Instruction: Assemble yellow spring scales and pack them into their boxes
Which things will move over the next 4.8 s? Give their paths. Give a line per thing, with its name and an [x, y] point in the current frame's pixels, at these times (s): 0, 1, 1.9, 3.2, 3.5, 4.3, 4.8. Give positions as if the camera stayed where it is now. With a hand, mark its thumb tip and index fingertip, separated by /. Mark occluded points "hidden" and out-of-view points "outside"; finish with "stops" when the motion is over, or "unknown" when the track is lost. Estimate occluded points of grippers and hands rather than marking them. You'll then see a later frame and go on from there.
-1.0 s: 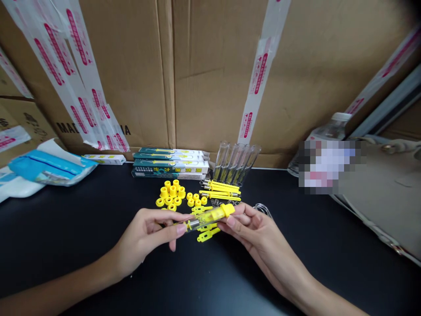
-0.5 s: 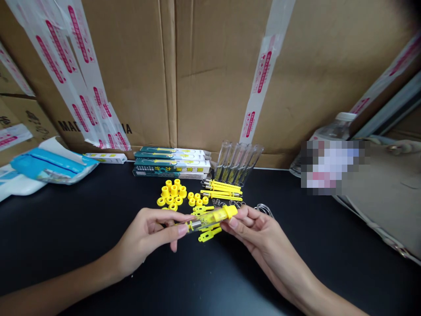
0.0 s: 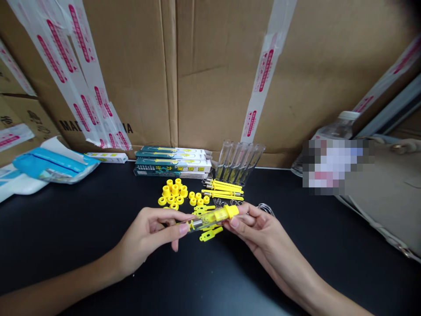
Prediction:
left hand: [189, 223]/[198, 217] [189, 223]/[197, 217] [188, 223]/[195, 221] [161, 234]/[191, 256] [177, 228]/[188, 259] [191, 233]/[195, 220] [189, 237]/[195, 224]
right hand: [228, 218]/[231, 216] [226, 219]/[219, 205] [229, 215]/[222, 199] [226, 213]/[223, 206] [226, 214]/[220, 200] stops

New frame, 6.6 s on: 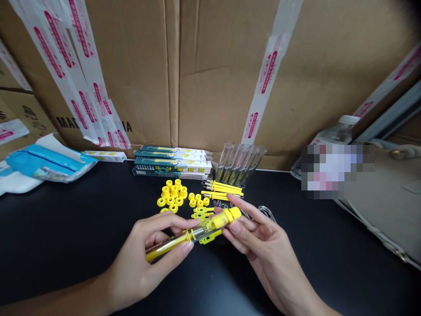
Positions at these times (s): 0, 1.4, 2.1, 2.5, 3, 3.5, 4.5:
left hand: [190, 241]/[195, 231] [191, 243]/[194, 233] [192, 243]/[194, 233] [191, 244]/[194, 234] [190, 244]/[192, 238] [190, 242]/[194, 231] [190, 235]/[194, 223]
right hand: [231, 224]/[230, 197] [228, 223]/[225, 214] [227, 222]/[226, 215] [229, 224]/[226, 204] [229, 226]/[231, 220] [238, 217]/[227, 203] [238, 220]/[229, 205]

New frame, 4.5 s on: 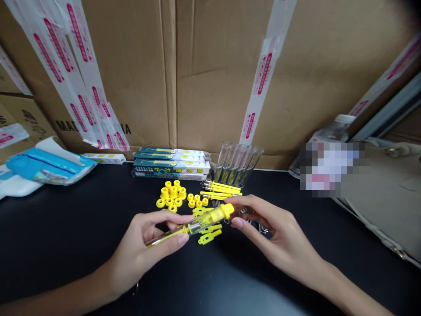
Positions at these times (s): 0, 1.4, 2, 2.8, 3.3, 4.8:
yellow spring scale with clear tube: [188, 229] [190, 231] [192, 236] [191, 233] [192, 233] [184, 247]
left hand: [189, 235]/[193, 223] [188, 226]/[195, 225] [193, 240]/[193, 232] [192, 237]/[193, 231] [194, 239]/[197, 226] [214, 249]/[210, 242]
right hand: [236, 219]/[226, 205] [241, 220]/[231, 212] [237, 233]/[240, 235] [236, 217]/[231, 221] [231, 220]/[226, 212] [224, 237]/[221, 236]

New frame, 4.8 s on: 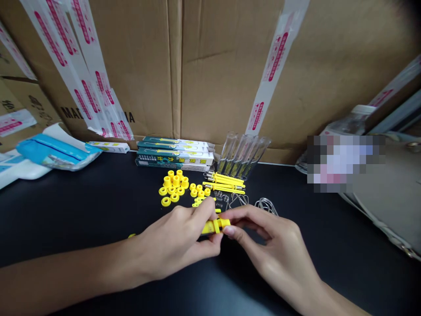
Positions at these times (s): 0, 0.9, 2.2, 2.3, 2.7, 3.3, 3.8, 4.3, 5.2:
yellow spring scale with clear tube: [184, 232] [183, 231] [186, 232] [186, 232] [189, 225] [190, 231] [190, 230] [189, 230] [186, 230]
left hand: [215, 236]/[211, 228] [212, 239]/[207, 227] [224, 241]/[212, 217] [224, 243]/[214, 214] [226, 227]/[212, 243] [215, 233]/[220, 234] [216, 233]/[214, 239] [212, 232]/[216, 234] [223, 239]/[212, 235]
right hand: [225, 224]/[222, 223] [223, 236]/[221, 234] [223, 227]/[227, 240] [224, 229]/[221, 231] [231, 218]/[221, 209] [226, 228]/[222, 227] [223, 230]/[219, 222] [222, 232]/[220, 226] [233, 227]/[233, 239]

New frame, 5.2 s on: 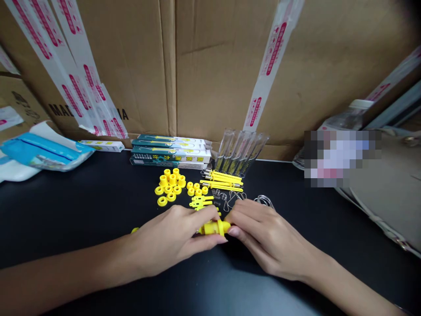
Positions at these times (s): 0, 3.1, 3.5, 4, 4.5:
yellow spring scale with clear tube: [183, 231] [166, 219] [162, 219] [165, 220] [163, 224]
left hand: [221, 239]/[210, 235] [198, 213]/[196, 204] [200, 218]/[191, 209] [202, 220]/[191, 213] [200, 223]/[201, 208]

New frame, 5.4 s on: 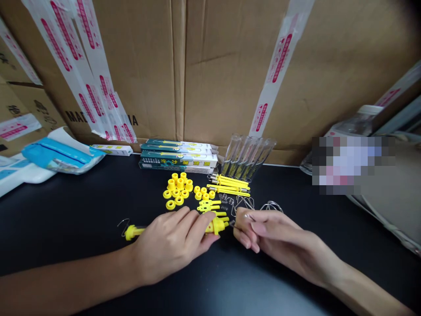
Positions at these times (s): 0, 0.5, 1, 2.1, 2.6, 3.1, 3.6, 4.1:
yellow spring scale with clear tube: [175, 229] [181, 227] [182, 227] [184, 230] [181, 225] [179, 230] stops
bent metal wire handle: [242, 222] [234, 240] [236, 248] [235, 242] [229, 239] [223, 234] [221, 238] [223, 238]
left hand: [213, 233]/[212, 218] [208, 227]/[212, 222] [211, 230]/[214, 216] [214, 233]/[213, 222] [205, 223]/[206, 223] [203, 225]/[209, 220] [198, 221]/[204, 223] [221, 245]/[201, 232]
right hand: [252, 227]/[257, 246] [234, 229]/[231, 246] [230, 233]/[227, 220] [226, 232]/[220, 223] [234, 229]/[224, 231] [231, 231]/[218, 226] [228, 232]/[216, 228] [231, 234]/[215, 223]

